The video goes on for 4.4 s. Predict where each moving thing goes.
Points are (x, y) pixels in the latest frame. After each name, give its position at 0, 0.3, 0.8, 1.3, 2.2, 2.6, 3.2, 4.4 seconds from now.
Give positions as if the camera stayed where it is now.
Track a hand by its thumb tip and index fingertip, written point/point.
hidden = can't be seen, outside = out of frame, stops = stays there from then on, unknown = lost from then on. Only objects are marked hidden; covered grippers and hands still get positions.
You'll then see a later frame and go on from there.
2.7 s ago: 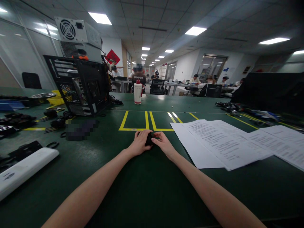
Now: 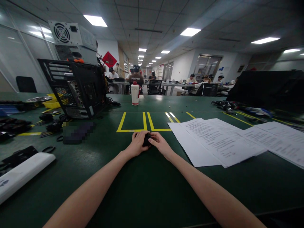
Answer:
small black plastic device: (147, 139) (147, 140) (147, 140) (147, 139) (147, 140) (147, 140) (146, 139) (155, 136)
left hand: (149, 146)/(150, 134) (148, 146)/(151, 134) (149, 146)/(151, 134) (148, 147)/(151, 134) (148, 147)/(150, 134) (148, 147)/(150, 134) (149, 147)/(149, 134) (159, 141)/(157, 130)
right hand: (151, 140)/(150, 135) (150, 142)/(149, 135) (150, 142)/(149, 136) (150, 142)/(150, 136) (151, 139)/(150, 135) (150, 142)/(150, 137) (151, 142)/(150, 137) (164, 136)/(164, 133)

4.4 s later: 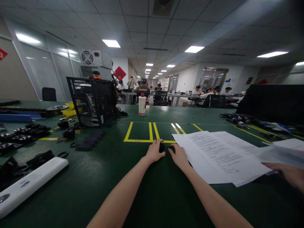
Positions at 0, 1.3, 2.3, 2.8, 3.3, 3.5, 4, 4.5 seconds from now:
small black plastic device: (161, 148) (19, 219) (67, 204) (87, 198) (153, 154) (153, 152) (152, 149) (153, 149)
left hand: (165, 153)/(163, 142) (29, 217)/(42, 196) unknown
right hand: (170, 149)/(170, 146) (172, 200)/(169, 187) (172, 203)/(167, 191) (171, 204)/(164, 193) (158, 154)/(157, 153) (156, 147)/(156, 148) (157, 150)/(156, 144) (157, 148)/(156, 144)

